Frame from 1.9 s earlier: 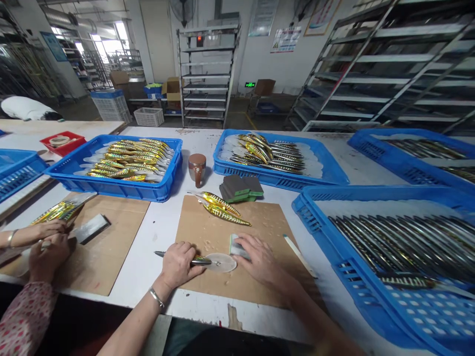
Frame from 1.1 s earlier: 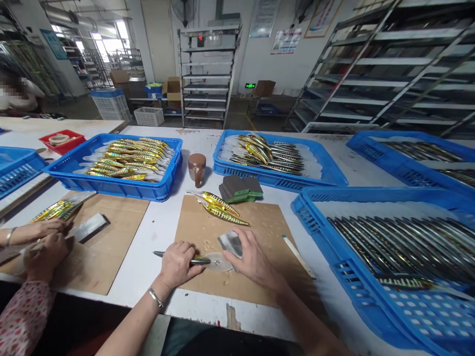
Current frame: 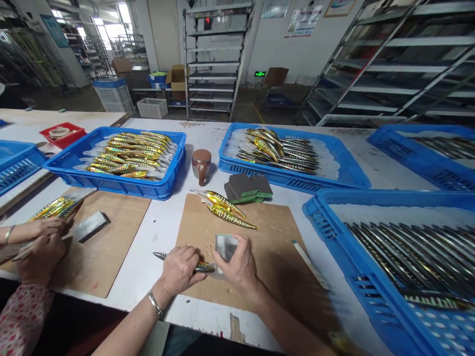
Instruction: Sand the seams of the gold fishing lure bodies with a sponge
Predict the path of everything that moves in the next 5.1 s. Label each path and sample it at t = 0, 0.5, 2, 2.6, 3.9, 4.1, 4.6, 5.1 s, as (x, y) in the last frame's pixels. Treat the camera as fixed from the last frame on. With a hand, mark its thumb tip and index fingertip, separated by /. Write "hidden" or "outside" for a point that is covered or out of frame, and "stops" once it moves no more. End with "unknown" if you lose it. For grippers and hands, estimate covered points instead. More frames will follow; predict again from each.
gold fishing lure with clear lip: (197, 265) (196, 266) (197, 266) (198, 266) (196, 259) (195, 254) (222, 258) (220, 259)
gray-green sanding sponge: (226, 248) (237, 251) (241, 249) (220, 246) (259, 257) (257, 252) (251, 242) (241, 251)
left hand: (210, 275)/(197, 264) (210, 275)/(199, 264) (210, 273)/(199, 265) (210, 271)/(198, 265) (203, 263)/(198, 256) (200, 256)/(196, 252) (223, 260)/(217, 258) (223, 261)/(217, 260)
right hand: (217, 249)/(232, 236) (227, 250)/(241, 238) (230, 249)/(244, 238) (213, 247)/(226, 232) (256, 258)/(255, 245) (257, 260)/(251, 244) (249, 241)/(246, 233) (240, 248)/(236, 240)

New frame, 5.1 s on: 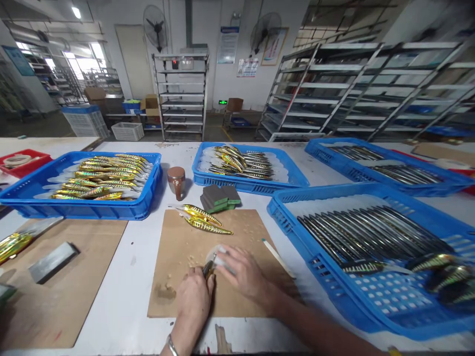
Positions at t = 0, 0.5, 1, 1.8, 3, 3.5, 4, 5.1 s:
gray-green sanding sponge: (223, 261) (228, 251) (230, 247) (227, 243) (220, 262) (220, 262) (220, 258) (227, 250)

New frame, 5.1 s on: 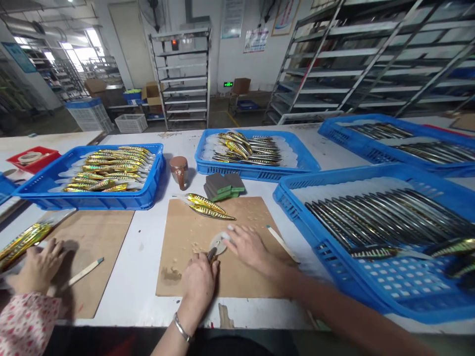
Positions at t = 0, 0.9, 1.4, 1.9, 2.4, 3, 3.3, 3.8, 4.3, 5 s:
gold fishing lure with clear lip: (208, 259) (207, 259) (207, 256) (207, 255) (205, 257) (204, 254) (198, 252) (200, 252) (192, 252) (194, 261)
gray-green sanding sponge: (230, 236) (221, 246) (229, 235) (224, 237) (220, 250) (238, 244) (238, 247) (236, 247) (238, 244) (211, 282)
left hand: (211, 261)/(205, 261) (211, 260)/(204, 261) (211, 260)/(203, 260) (210, 259)/(203, 259) (209, 259)/(203, 260) (205, 260)/(202, 258) (194, 258)/(196, 252) (193, 255)/(195, 249) (200, 260)/(196, 245) (205, 272)/(202, 257)
right hand: (223, 244)/(223, 238) (220, 247)/(219, 239) (222, 244)/(221, 237) (220, 246)/(219, 238) (218, 250)/(216, 240) (238, 249)/(236, 242) (234, 250)/(234, 242) (233, 250)/(233, 243) (235, 250)/(234, 241) (211, 305)/(208, 278)

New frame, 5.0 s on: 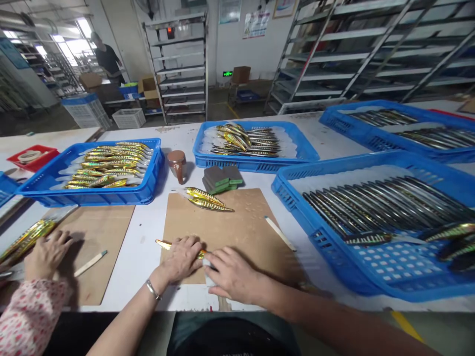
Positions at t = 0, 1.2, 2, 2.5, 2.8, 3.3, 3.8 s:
gold fishing lure with clear lip: (194, 252) (197, 264) (194, 265) (193, 265) (192, 264) (193, 260) (194, 258)
gray-green sanding sponge: (211, 271) (243, 277) (235, 260) (232, 259) (207, 259) (238, 252) (260, 247)
left hand: (205, 262)/(202, 249) (199, 271)/(199, 261) (199, 272)/(195, 261) (197, 272)/(195, 260) (195, 271)/(191, 261) (197, 268)/(197, 255) (197, 267)/(195, 256)
right hand: (211, 292)/(208, 268) (239, 295)/(235, 274) (232, 277)/(227, 265) (225, 275)/(221, 261) (205, 272)/(204, 259) (233, 266)/(231, 250) (254, 252)/(253, 244)

